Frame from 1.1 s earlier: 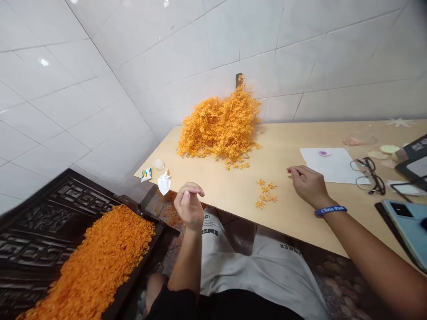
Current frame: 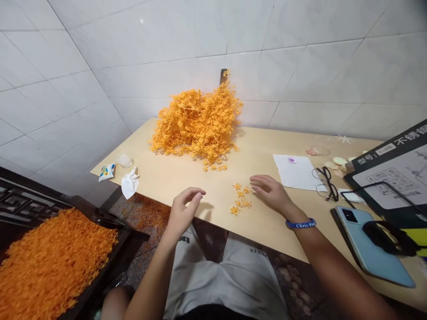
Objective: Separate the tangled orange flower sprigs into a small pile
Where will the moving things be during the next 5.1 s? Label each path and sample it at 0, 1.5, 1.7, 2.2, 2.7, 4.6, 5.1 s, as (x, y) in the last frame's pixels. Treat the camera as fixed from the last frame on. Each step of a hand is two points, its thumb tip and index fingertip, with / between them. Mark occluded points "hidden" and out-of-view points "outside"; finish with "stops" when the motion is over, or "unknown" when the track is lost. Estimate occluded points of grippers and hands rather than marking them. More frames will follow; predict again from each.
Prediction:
large tangled heap of orange flower sprigs: (197, 123) (184, 114) (181, 113) (178, 117) (179, 118) (177, 120) (175, 121)
long branching orange flower sprig: hidden hidden hidden hidden hidden (220, 156) (237, 160)
left hand: (198, 193)/(203, 193) (188, 146)/(190, 138) (181, 146)/(182, 138) (183, 147)/(180, 139) (211, 147)/(211, 141) (195, 141)/(196, 136) (201, 144)/(199, 131)
right hand: (253, 185)/(250, 179) (223, 186)/(217, 180) (223, 186)/(218, 180) (228, 179)/(223, 174) (244, 168)/(239, 167) (226, 156)/(224, 164) (248, 164)/(244, 163)

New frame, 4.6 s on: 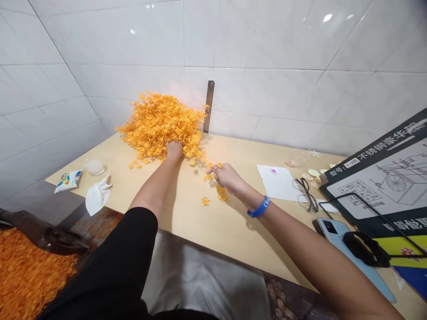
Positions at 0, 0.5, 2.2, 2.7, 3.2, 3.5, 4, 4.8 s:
long branching orange flower sprig: (207, 165) (224, 170) (309, 43) (276, 70) (224, 147) (223, 169) (227, 176) (226, 176)
left hand: (181, 149)/(182, 144) (188, 152)/(185, 139) (205, 146)/(198, 140) (247, 199)/(243, 182) (217, 158)/(222, 157) (218, 158)/(225, 161) (227, 169)/(226, 172) (225, 167)/(223, 169)
right hand: (213, 166)/(211, 174) (235, 175)/(231, 174) outside (272, 11)/(260, 4) (224, 144)/(222, 137) (222, 173)/(220, 176) (229, 182)/(229, 191) (239, 179)/(236, 171)

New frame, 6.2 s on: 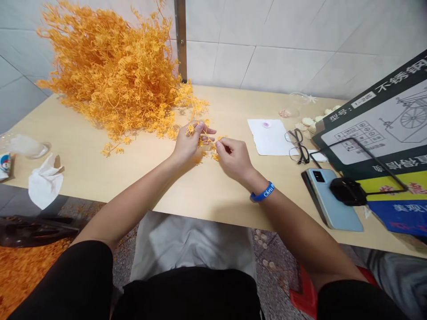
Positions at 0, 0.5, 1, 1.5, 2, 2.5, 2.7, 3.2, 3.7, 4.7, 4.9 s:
long branching orange flower sprig: (208, 139) (207, 135) (214, 140) (209, 140) (206, 133) (214, 138) (215, 138) (214, 141) (214, 128) (196, 134) (208, 134)
left hand: (205, 121)/(207, 131) (199, 113)/(205, 124) (221, 142)/(216, 146) (202, 123)/(206, 131) (194, 120)/(198, 120) (214, 141)/(210, 148) (213, 140)/(209, 145) (221, 151)/(212, 156) (201, 133)/(198, 139) (194, 115)/(183, 129) (203, 123)/(197, 132)
right hand: (218, 143)/(225, 155) (223, 139)/(219, 135) (220, 141)/(223, 152) (213, 148)/(219, 157) (218, 147)/(225, 158) (218, 146)/(220, 153) (223, 140)/(223, 152) (218, 143)/(218, 148) (237, 132)/(239, 144) (209, 160)/(218, 169) (221, 145)/(218, 152)

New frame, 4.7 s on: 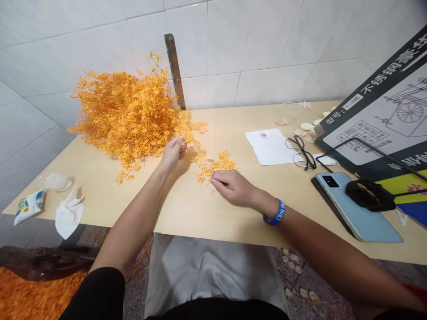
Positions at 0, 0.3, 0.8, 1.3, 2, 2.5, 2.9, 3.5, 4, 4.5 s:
long branching orange flower sprig: (196, 156) (208, 154) (214, 155) (213, 158) (213, 151) (204, 100) hidden (224, 114) (196, 151) (208, 119)
left hand: (192, 141)/(185, 152) (201, 146)/(198, 153) (212, 155)/(213, 157) (218, 166)/(219, 159) (213, 152)/(215, 154) outside unknown
right hand: (212, 179)/(221, 186) (220, 163)/(220, 169) (224, 159)/(216, 153) (218, 166)/(211, 165) (219, 160)/(220, 165) (218, 10)/(227, 67) unknown

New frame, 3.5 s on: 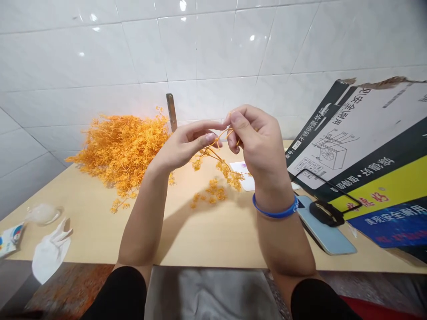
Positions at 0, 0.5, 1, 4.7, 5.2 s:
long branching orange flower sprig: (216, 158) (197, 180) (206, 161) hidden hidden
small orange floret: hidden (191, 240) (191, 240) (191, 240) (192, 222)
left hand: (220, 139)/(228, 134) (184, 111)/(185, 125) (210, 122)/(207, 133) unknown
right hand: (230, 109)/(226, 128) (222, 118)/(217, 142) (232, 109)/(228, 124) unknown

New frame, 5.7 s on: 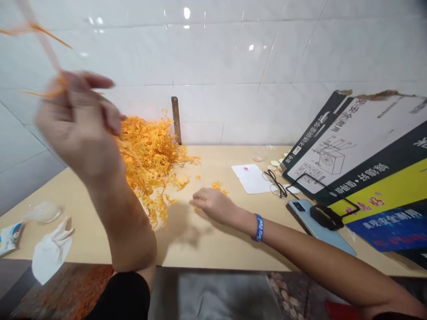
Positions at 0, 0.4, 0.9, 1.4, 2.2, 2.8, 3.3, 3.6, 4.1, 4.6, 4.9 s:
long branching orange flower sprig: (137, 173) (185, 159) (220, 163) (241, 150) (240, 148) (233, 154) (249, 144) (228, 149) (248, 136) (252, 140) (254, 144)
small clump of orange florets: hidden hidden hidden hidden hidden hidden hidden hidden (210, 185) (209, 120) (213, 128)
left hand: (81, 72)/(124, 84) (177, 99)/(187, 112) (222, 139)/(218, 139) (210, 134)/(196, 149) (207, 139)/(209, 138) (228, 136)/(231, 133) (247, 146)/(242, 160) (220, 148)/(223, 156) (214, 181)/(215, 180) (220, 107)/(218, 115) (217, 114)/(221, 121)
right hand: (197, 205)/(195, 205) (183, 141)/(179, 144) (220, 137)/(221, 145) (255, 117)/(250, 132) (253, 112)/(246, 128) (235, 114)/(226, 121) (255, 105)/(247, 127) (217, 119)/(218, 131) (237, 99)/(233, 112) (264, 91)/(249, 98) (266, 106)/(250, 105)

